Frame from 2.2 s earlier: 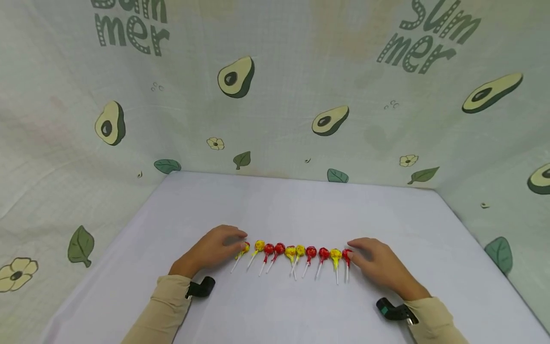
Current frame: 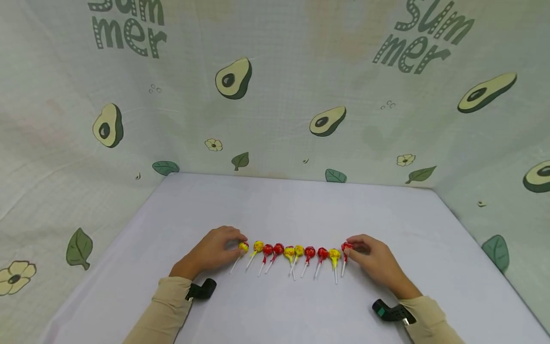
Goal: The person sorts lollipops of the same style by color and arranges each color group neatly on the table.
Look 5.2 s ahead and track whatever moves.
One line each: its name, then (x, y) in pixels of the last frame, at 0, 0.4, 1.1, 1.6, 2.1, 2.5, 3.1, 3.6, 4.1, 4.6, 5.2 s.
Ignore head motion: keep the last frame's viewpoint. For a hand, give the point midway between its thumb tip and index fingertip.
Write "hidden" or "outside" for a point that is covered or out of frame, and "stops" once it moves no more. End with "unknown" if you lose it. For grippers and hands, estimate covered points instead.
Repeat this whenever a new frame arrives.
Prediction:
red lollipop: (346, 250) (348, 248) (352, 244) (350, 240) (350, 240) (350, 238) (342, 231) (338, 226) (333, 225) (328, 221) (326, 218)
right hand: (349, 249) (349, 246) (355, 242) (353, 238) (354, 239) (354, 237) (345, 228) (341, 222) (335, 223) (330, 218) (329, 215)

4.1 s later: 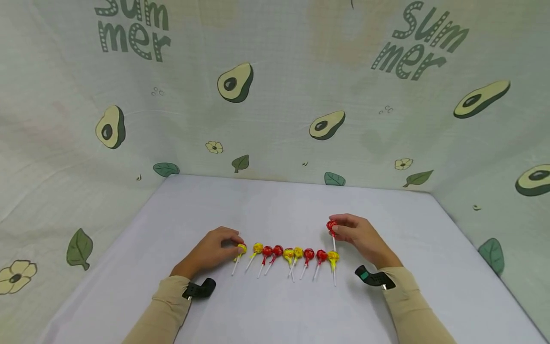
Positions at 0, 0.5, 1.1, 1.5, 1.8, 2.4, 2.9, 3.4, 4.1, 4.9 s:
red lollipop: (332, 227) (327, 223) (325, 220) (321, 220) (321, 217) (320, 213) (316, 208) (310, 206) (307, 203) (302, 205)
right hand: (334, 225) (329, 220) (328, 217) (323, 217) (323, 215) (321, 210) (318, 206) (313, 203) (309, 201) (304, 203)

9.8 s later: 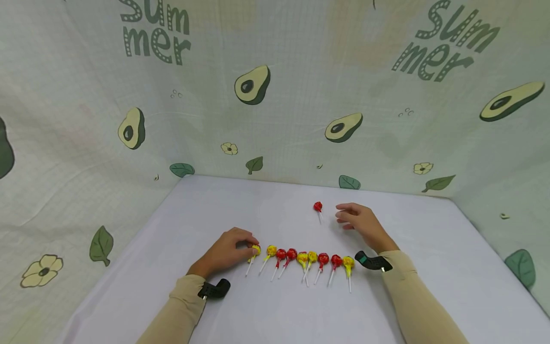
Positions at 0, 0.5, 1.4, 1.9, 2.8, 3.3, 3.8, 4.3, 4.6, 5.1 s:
yellow lollipop: (255, 251) (255, 251) (254, 252) (252, 243) (248, 236) (253, 234) (260, 224) (264, 213) (270, 213) (276, 208)
left hand: (258, 252) (256, 252) (256, 253) (254, 243) (251, 235) (255, 233) (263, 222) (266, 210) (272, 210) (278, 205)
right hand: (341, 213) (345, 227) (356, 252) (352, 263) stops

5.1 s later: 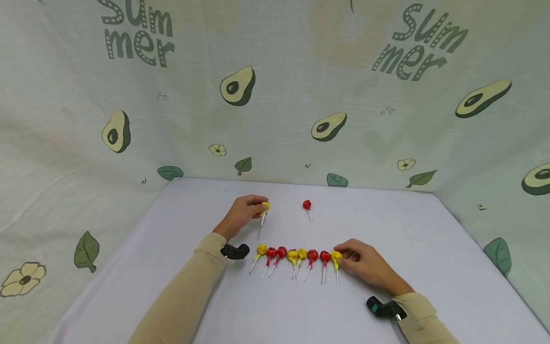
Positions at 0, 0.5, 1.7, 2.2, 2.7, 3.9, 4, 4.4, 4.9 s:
yellow lollipop: (266, 207) (274, 207) (306, 221) (311, 223) stops
left hand: (267, 205) (277, 205) (308, 221) stops

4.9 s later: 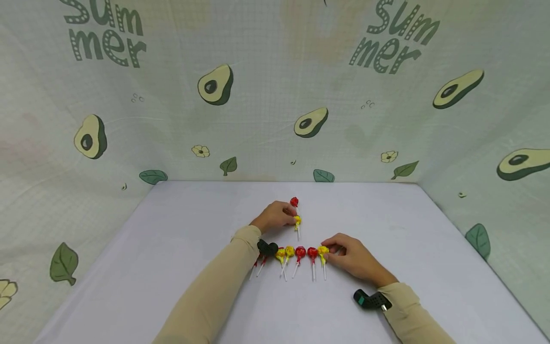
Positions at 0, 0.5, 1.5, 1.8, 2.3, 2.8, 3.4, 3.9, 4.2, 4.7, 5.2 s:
left hand: (298, 221) (299, 221) (266, 225) (259, 234) (252, 240) (250, 249) stops

